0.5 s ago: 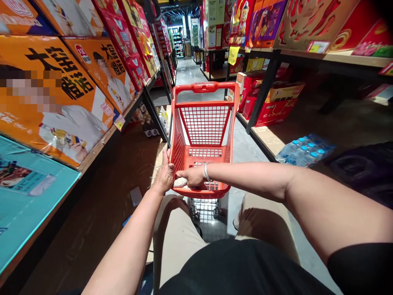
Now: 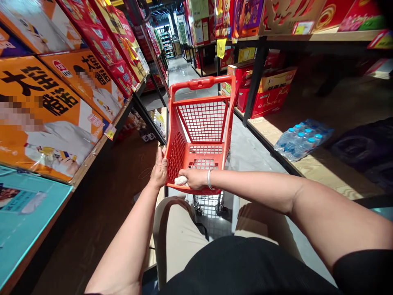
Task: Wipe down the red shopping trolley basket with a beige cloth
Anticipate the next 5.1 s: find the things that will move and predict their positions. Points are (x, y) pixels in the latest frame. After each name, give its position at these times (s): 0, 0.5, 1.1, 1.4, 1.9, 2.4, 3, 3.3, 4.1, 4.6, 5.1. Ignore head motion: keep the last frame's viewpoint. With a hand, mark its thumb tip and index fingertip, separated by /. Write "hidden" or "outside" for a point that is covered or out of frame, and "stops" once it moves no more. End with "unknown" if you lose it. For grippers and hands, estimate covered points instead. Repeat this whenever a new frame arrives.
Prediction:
red shopping trolley: (200, 138) (206, 138) (209, 136) (211, 129) (204, 127) (198, 136) (187, 145) (188, 144) (189, 144) (192, 145) (193, 147)
beige cloth: (181, 180) (193, 182) (243, 135) (220, 128) (231, 122) (216, 122) (199, 139) (212, 137) (234, 132) (186, 147) (218, 143)
left hand: (167, 158)/(159, 147) (174, 156)/(170, 145) (223, 172)/(216, 155) (208, 168)/(204, 155) (170, 138)/(158, 123) (174, 148)/(165, 140) (166, 157)/(165, 150) (171, 158)/(165, 150) (169, 159)/(163, 150) (169, 161)/(161, 150) (172, 161)/(161, 150)
right hand: (187, 187)/(182, 183) (200, 197)/(190, 195) (244, 140)/(239, 133) (224, 132)/(217, 122) (227, 126)/(227, 120) (214, 125)/(213, 114) (204, 151)/(199, 144) (212, 142)/(212, 138) (233, 137)/(231, 130) (181, 162)/(174, 154) (210, 151)/(218, 140)

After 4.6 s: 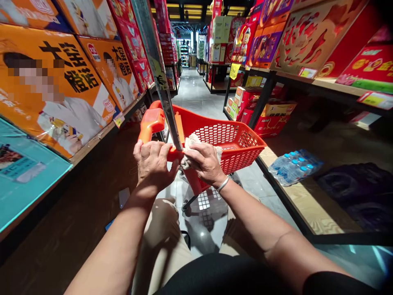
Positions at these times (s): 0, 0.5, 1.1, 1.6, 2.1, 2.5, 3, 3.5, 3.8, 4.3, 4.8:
beige cloth: (196, 149) (224, 153) (189, 162) (193, 190) (199, 173) (229, 157) (230, 155) (231, 161) (232, 164) (224, 159) (203, 150)
right hand: (188, 162)/(184, 154) (215, 159)/(224, 150) (183, 177)/(181, 163) (197, 195)/(192, 189) (197, 180)/(195, 174) (225, 160)/(228, 154) (224, 163)/(227, 155) unknown

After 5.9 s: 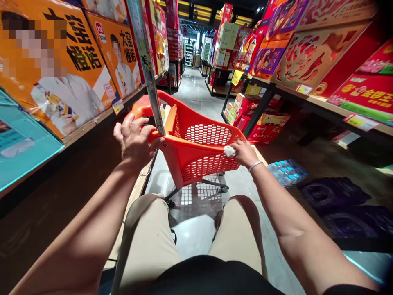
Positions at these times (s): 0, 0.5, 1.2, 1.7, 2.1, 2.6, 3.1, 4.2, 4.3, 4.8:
red shopping trolley: (192, 141) (181, 136) (189, 135) (187, 135) (180, 133) (186, 136) (187, 135) (178, 137) (176, 136) (172, 135)
beige cloth: (230, 151) (220, 149) (208, 157) (205, 155) (203, 153) (228, 152) (230, 151) (193, 153) (205, 154) (207, 159)
left hand: (162, 140)/(157, 131) (196, 151)/(196, 139) (196, 152)/(196, 146) (194, 153)/(196, 146) (186, 150)/(186, 145) (192, 152)/(191, 146) (190, 161)/(195, 146) (187, 154)/(187, 146) stops
right hand: (232, 153)/(226, 149) (218, 157)/(215, 143) (206, 162)/(205, 156) unknown

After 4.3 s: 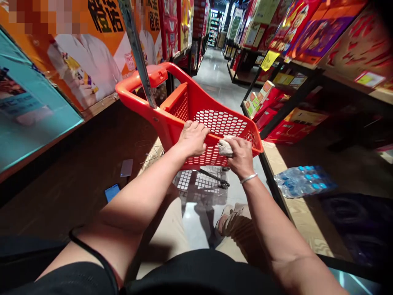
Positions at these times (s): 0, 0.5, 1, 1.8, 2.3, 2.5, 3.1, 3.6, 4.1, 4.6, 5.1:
red shopping trolley: (196, 121) (192, 120) (189, 119) (188, 120) (186, 120) (187, 120) (186, 120) (184, 119) (186, 119) (186, 119) (190, 121)
beige cloth: (225, 147) (225, 152) (201, 154) (226, 164) (231, 163) (225, 169) (217, 142) (252, 153) (246, 151) (241, 149) (253, 156)
right hand: (231, 153)/(225, 140) (221, 162)/(218, 151) (202, 159)/(195, 152) (224, 171)/(217, 166) (236, 169)/(232, 160) (230, 173)/(224, 166) (222, 153)/(218, 136) (249, 157)/(252, 150) unknown

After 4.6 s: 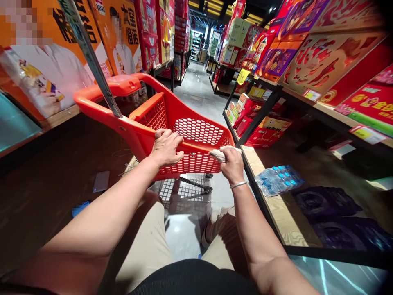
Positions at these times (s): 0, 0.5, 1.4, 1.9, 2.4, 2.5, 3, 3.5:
red shopping trolley: (165, 129) (169, 130) (178, 130) (184, 128) stops
beige cloth: (219, 155) (230, 161) (215, 164) (216, 171) (229, 155) (222, 157) (196, 164) (196, 180)
left hand: (183, 151)/(182, 145) (185, 150)/(184, 146) (204, 162)/(207, 152) (200, 156)/(199, 152) (196, 163)/(192, 158) (195, 163)/(191, 157) (190, 157)/(190, 156) (190, 157)/(189, 156)
right hand: (221, 160)/(216, 152) (231, 163)/(225, 156) (221, 168)/(217, 159) (226, 177)/(218, 167) (232, 157)/(228, 151) (227, 158)/(224, 153) (200, 173)/(190, 161) (190, 192)/(180, 186)

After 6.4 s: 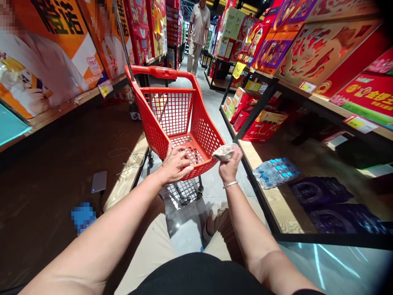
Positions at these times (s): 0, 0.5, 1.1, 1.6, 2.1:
red shopping trolley: (176, 125) (176, 125) (182, 126) (190, 129) (188, 128)
beige cloth: (223, 153) (217, 157) (204, 164) (204, 153) (195, 160)
left hand: (192, 168)/(188, 171) (190, 168)/(183, 170) (179, 166)/(185, 161) (183, 170)/(188, 161) (188, 170)/(190, 161)
right hand: (221, 159)/(227, 146) (220, 157)/(213, 152) (210, 165)/(207, 159) (209, 156)/(202, 149) (199, 167)/(191, 159)

